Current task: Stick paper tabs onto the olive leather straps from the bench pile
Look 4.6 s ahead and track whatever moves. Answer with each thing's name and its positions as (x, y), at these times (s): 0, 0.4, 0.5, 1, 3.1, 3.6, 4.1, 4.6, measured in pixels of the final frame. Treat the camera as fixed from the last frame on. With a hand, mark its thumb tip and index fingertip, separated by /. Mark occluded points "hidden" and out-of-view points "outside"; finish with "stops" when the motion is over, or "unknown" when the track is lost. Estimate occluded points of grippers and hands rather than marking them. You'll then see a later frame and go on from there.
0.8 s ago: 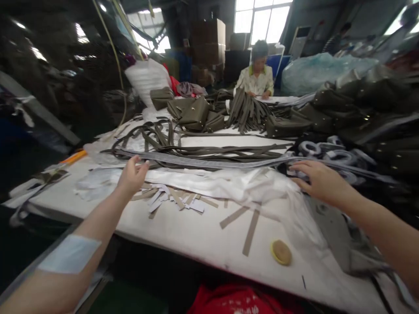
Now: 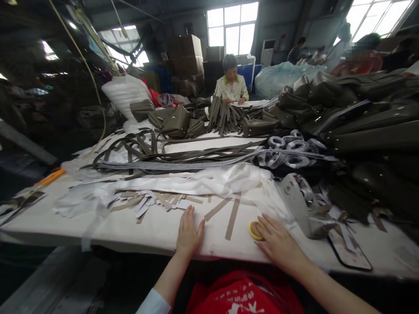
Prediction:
translucent white paper sleeve: hidden hidden hidden (211, 207) (226, 236) outside outside (192, 277)
left hand: (202, 220)/(194, 207) (201, 221)/(195, 210) (201, 222)/(195, 210) (203, 223)/(195, 209) (191, 262)/(195, 249) outside unknown
right hand: (259, 239)/(254, 227) (249, 204)/(247, 201) (243, 199)/(242, 201) (219, 210)/(230, 219) unknown

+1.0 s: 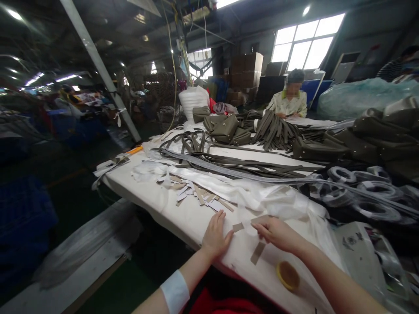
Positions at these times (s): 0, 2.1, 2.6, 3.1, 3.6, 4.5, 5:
translucent white paper sleeve: (245, 218) (256, 256) outside outside (215, 278) (220, 269) (223, 271)
left hand: (231, 231)/(226, 213) (216, 263)/(221, 252) outside unknown

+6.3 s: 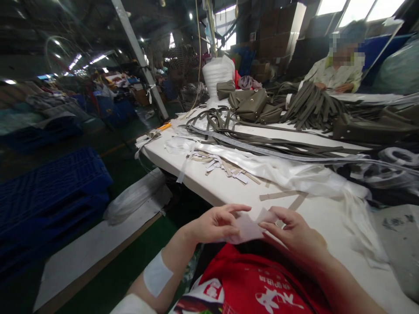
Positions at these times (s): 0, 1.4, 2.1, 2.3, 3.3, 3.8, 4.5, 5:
translucent white paper sleeve: (249, 227) (257, 212) (229, 203) (206, 188) hidden hidden hidden hidden
left hand: (242, 232)/(242, 237) (258, 212)/(261, 214) (232, 214)/(235, 218) (210, 192)/(209, 197) (187, 141)/(190, 146) (189, 146)/(193, 150) (193, 148)/(195, 151) (194, 148)/(196, 150)
right hand: (260, 222)/(267, 230) (262, 208)/(265, 211) (221, 196)/(230, 202) (197, 178)/(202, 180) (201, 156)/(203, 155) (197, 150)/(198, 149) (196, 131)/(198, 137) (197, 132)/(195, 136)

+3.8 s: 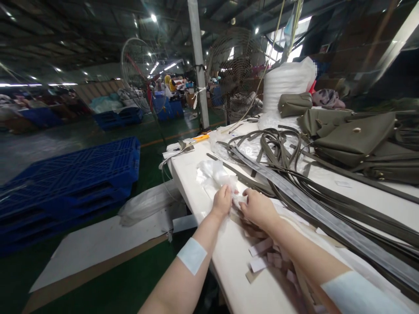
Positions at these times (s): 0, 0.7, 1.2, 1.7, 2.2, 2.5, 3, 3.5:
thin white paper strip: hidden (246, 194) (247, 179) (240, 203) hidden outside hidden hidden
translucent white paper sleeve: hidden hidden hidden (219, 213) (216, 215) (201, 218) outside hidden
left hand: (229, 186)/(233, 194) (234, 189)/(235, 193) (235, 189)/(236, 194) (236, 190)/(238, 195) (236, 187)/(236, 195) (210, 198)/(214, 203) unknown
right hand: (241, 202)/(243, 198) (255, 177)/(252, 185) (255, 179)/(247, 180) (249, 189)/(247, 193) outside/(409, 185) outside unknown

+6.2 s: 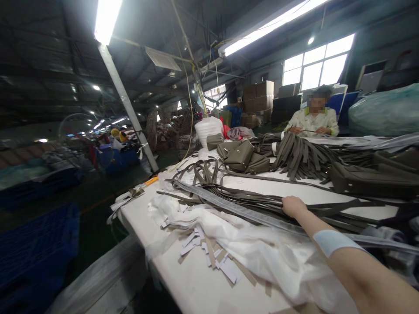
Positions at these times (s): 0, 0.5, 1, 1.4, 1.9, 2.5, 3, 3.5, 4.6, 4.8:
olive leather straps with studs: (288, 206) (275, 202) (304, 304) (286, 286) outside outside outside outside outside outside
right hand: (281, 207)/(283, 203) (285, 213)/(285, 205) (205, 230)/(228, 258) (260, 223)/(265, 239) outside outside outside outside outside outside

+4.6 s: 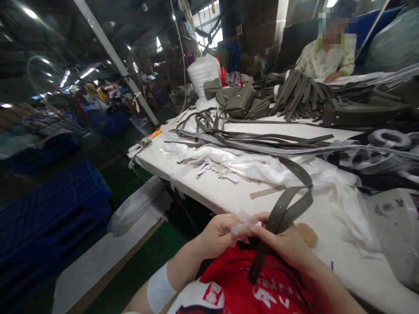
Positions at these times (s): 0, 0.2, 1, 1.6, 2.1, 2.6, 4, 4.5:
translucent white paper sleeve: (244, 226) (244, 228) (247, 230) (261, 228) (268, 231) (264, 230) (247, 223) (248, 231)
olive leather straps with studs: (298, 192) (301, 194) (302, 193) (329, 196) (343, 206) (318, 193) hidden (354, 197)
left hand: (248, 233)/(251, 245) (250, 233)/(254, 243) (252, 238)/(257, 246) (260, 238)/(266, 249) (269, 241)/(272, 254) (268, 240)/(272, 251) (250, 231)/(253, 237) (252, 240)/(256, 248)
right hand: (253, 227)/(251, 227) (254, 225)/(254, 226) (257, 227)/(262, 233) (302, 231)/(301, 233) (300, 229)/(295, 231) (276, 229)/(272, 214) unknown

